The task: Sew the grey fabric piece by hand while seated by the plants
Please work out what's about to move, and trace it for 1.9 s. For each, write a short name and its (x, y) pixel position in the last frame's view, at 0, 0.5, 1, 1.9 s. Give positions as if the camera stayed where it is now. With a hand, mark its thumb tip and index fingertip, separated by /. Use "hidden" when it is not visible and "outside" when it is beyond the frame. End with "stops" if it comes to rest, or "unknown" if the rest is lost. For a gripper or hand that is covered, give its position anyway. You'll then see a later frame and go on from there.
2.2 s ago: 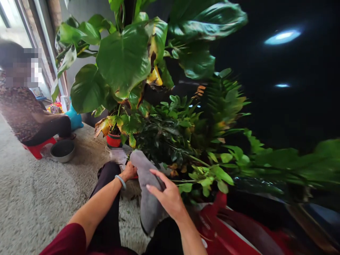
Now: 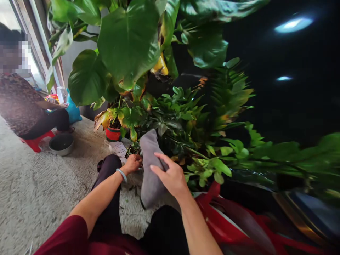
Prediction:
grey cloth: (151, 169) (147, 159) (174, 215) (151, 167)
right hand: (154, 164)/(155, 153) (152, 159)/(151, 147) (174, 192)/(184, 174) (183, 163)/(183, 156)

